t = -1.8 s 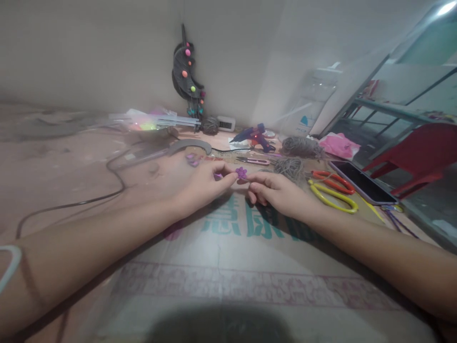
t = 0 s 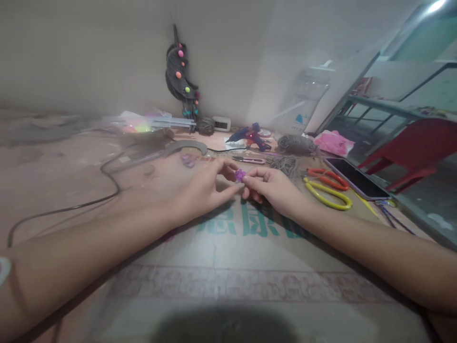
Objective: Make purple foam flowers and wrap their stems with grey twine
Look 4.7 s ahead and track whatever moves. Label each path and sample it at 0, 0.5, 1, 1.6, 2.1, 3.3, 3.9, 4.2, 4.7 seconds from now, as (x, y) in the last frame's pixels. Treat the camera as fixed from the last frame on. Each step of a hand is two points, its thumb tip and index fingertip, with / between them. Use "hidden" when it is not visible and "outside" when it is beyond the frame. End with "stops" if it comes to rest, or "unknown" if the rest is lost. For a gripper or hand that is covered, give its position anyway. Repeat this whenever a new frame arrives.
purple foam flower: (239, 175) (240, 174) (236, 180) (237, 180) (239, 179) (239, 180) (240, 181) (242, 184) (237, 196)
left hand: (238, 186)/(235, 172) (238, 182)/(235, 192) (232, 184)/(223, 186) (236, 181)/(242, 179) (241, 179)/(235, 190) (240, 180)/(234, 192) (240, 183)/(235, 193) (239, 182)/(238, 186) (237, 186)/(236, 187)
right hand: (240, 177)/(244, 184) (240, 177)/(245, 183) (236, 183)/(241, 190) (239, 180)/(243, 186) (239, 179)/(245, 185) (254, 167)/(253, 163) (243, 181)/(243, 192) (242, 182)/(244, 190) (239, 192)/(243, 200)

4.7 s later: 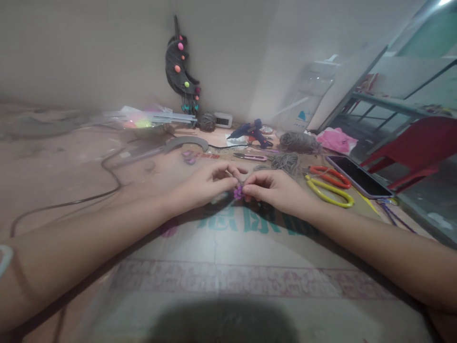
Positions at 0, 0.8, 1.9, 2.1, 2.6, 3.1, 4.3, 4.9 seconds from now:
purple foam flower: (239, 192) (244, 180) (243, 181) (243, 181) (243, 181) (244, 175) (240, 175) (239, 172)
blue hot glue gun: (250, 130) (250, 130) (250, 130) (250, 130) (250, 130) (250, 130) hidden (279, 131)
left hand: (238, 182)/(237, 184) (241, 184)/(238, 187) (242, 180)/(236, 194) (242, 183)/(238, 191) (241, 179)/(237, 193) (242, 180)/(237, 195) (239, 179)/(235, 185) (240, 175)/(235, 182)
right hand: (241, 189)/(244, 197) (246, 177)/(248, 185) (245, 180)/(246, 186) (245, 181)/(247, 186) (245, 178)/(246, 184) (248, 172)/(250, 180) unknown

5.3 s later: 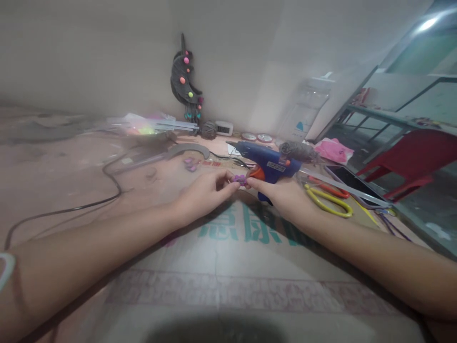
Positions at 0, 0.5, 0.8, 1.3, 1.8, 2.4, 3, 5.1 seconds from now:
purple foam flower: (241, 180) (242, 179) (235, 172) (230, 167) (228, 166) (229, 167) (229, 167) (233, 170)
blue hot glue gun: (268, 163) (270, 164) (294, 148) (282, 175) (280, 175) (280, 176) (281, 175) hidden
left hand: (240, 184)/(235, 191) (243, 185)/(238, 192) (239, 178)/(230, 187) (231, 171)/(227, 179) (231, 171)/(227, 178) (231, 171)/(227, 179) (232, 172)/(227, 179) (235, 175)/(228, 183)
right hand: (247, 178)/(250, 180) (249, 176)/(252, 178) (269, 160)/(269, 169) (262, 181)/(267, 182) stops

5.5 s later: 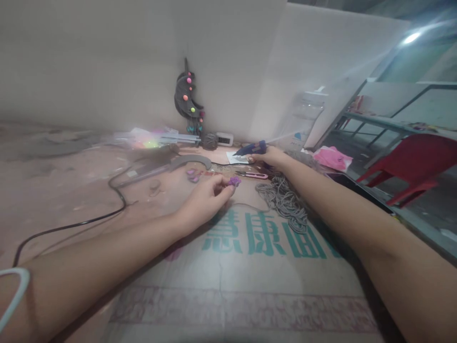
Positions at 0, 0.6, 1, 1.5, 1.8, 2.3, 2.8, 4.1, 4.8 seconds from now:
purple foam flower: (234, 181) (236, 182) (241, 189) (245, 190) (243, 192) (243, 193) (242, 195) stops
left hand: (236, 187)/(231, 193) (238, 189)/(233, 196) (239, 195)/(235, 202) (240, 195)/(236, 205) (240, 196)/(237, 203) (239, 194)/(236, 204) (232, 197)/(233, 201) (235, 197)/(238, 204) (237, 199)/(238, 205)
right hand: (249, 157)/(253, 158) (251, 178)/(247, 181) (246, 192)/(244, 195) (249, 190)/(250, 195) (249, 191)/(250, 199) (248, 192)/(249, 199) (248, 193)/(250, 200) (247, 194)/(246, 205) (244, 197)/(243, 201)

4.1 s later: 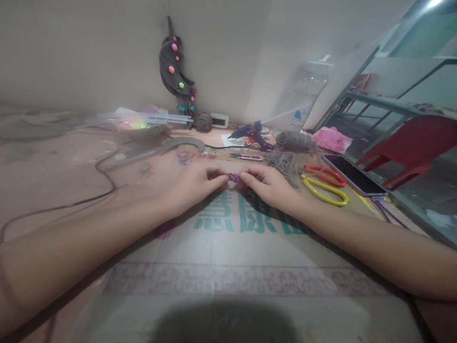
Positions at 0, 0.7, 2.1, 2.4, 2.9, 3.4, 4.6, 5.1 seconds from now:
right hand: (240, 175)/(240, 187) (237, 178)/(236, 182) (239, 175)/(240, 182) (239, 172)/(241, 182) (235, 179)/(235, 180) (237, 175)/(238, 183) (241, 171)/(243, 178) (243, 172)/(244, 179)

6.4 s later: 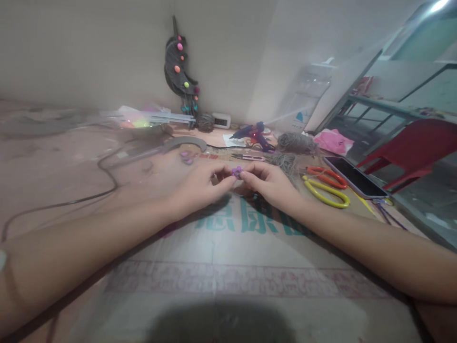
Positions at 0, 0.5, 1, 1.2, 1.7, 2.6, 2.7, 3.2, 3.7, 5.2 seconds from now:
left hand: (235, 178)/(232, 184) (229, 178)/(233, 183) (234, 175)/(230, 186) (232, 168)/(229, 183) (231, 174)/(228, 183) (231, 179)/(229, 187) (231, 179)/(228, 187) (231, 180)/(228, 187) (232, 181)/(228, 189) (236, 171)/(234, 180)
right hand: (237, 175)/(244, 181) (237, 175)/(241, 181) (239, 173)/(243, 180) (239, 173)/(243, 180) (238, 176)/(240, 180) (237, 181)/(230, 172) (239, 177)/(231, 170) (234, 182)/(236, 184) stops

